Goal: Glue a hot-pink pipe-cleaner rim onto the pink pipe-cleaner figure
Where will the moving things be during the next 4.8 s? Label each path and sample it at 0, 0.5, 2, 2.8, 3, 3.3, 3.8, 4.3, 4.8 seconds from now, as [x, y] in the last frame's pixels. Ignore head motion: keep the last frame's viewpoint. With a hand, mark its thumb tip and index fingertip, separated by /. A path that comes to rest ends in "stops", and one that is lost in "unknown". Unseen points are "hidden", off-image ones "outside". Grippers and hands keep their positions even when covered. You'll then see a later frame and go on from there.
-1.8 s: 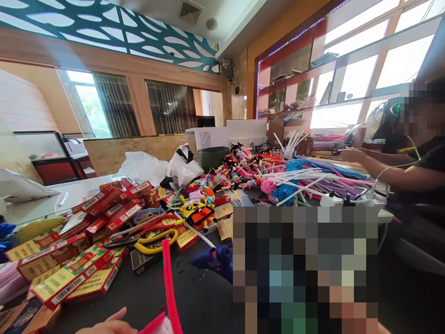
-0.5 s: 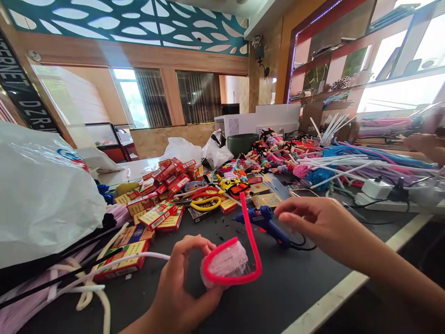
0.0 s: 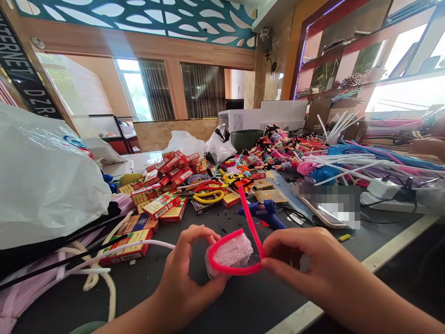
pink pipe-cleaner figure with hot-pink rim: [232, 255] [235, 259] [236, 261] [236, 264] [236, 265] [237, 265] [235, 261] [234, 261] [233, 257]
left hand: [220, 266]/[215, 240] [225, 271]/[220, 245] [234, 271]/[220, 246] [232, 272]/[231, 242] [229, 271]/[230, 241] [230, 272]/[228, 249] [232, 276]/[224, 246] [232, 274]/[224, 246] [228, 267]/[224, 242]
right hand: [262, 261]/[263, 274] [264, 250]/[263, 266] [258, 243]/[243, 244] [256, 242]/[240, 246] [255, 243]/[241, 246] [254, 242]/[239, 248] [254, 241]/[240, 252] [253, 240]/[238, 250] [250, 233]/[242, 240]

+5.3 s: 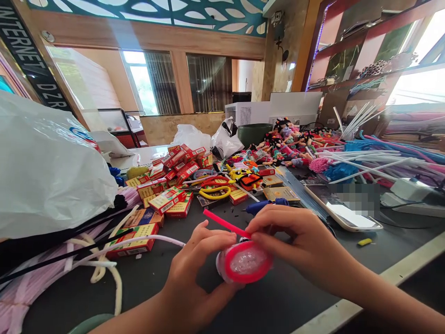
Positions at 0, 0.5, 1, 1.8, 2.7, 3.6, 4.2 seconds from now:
pink pipe-cleaner figure with hot-pink rim: [245, 263] [244, 257] [239, 256] stops
left hand: [240, 273]/[236, 248] [244, 286]/[229, 232] [238, 276]/[230, 232] [227, 216]/[235, 225] [237, 217]/[236, 222] [233, 228]/[230, 234] [244, 226]/[249, 228]
right hand: [253, 233]/[246, 242] [251, 234]/[247, 239] [247, 231]/[245, 239] [247, 227]/[244, 232] [248, 225]/[245, 230] [250, 226]/[246, 232] [251, 226]/[248, 232]

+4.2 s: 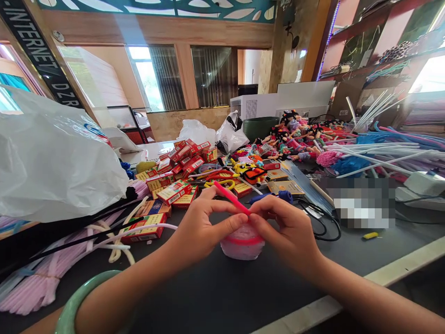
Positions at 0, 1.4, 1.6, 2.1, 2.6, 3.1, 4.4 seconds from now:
pink pipe-cleaner figure with hot-pink rim: [242, 240] [241, 238] [242, 238] [243, 238] [243, 238] [244, 231] [242, 227]
blue hot glue gun: [281, 197] [281, 197] [281, 197] [281, 197] [281, 197] [281, 197] [316, 196]
left hand: [245, 214]/[251, 217] [220, 197]/[228, 190] [222, 200]/[225, 206] [224, 228]/[229, 200] [229, 241]/[240, 213] [226, 225]/[222, 201] [221, 229]/[226, 215]
right hand: [252, 215]/[249, 220] [255, 211]/[251, 220] [254, 212]/[250, 219] [254, 210]/[250, 218] [255, 207]/[252, 211] [312, 209]/[312, 203] [311, 233]/[307, 215]

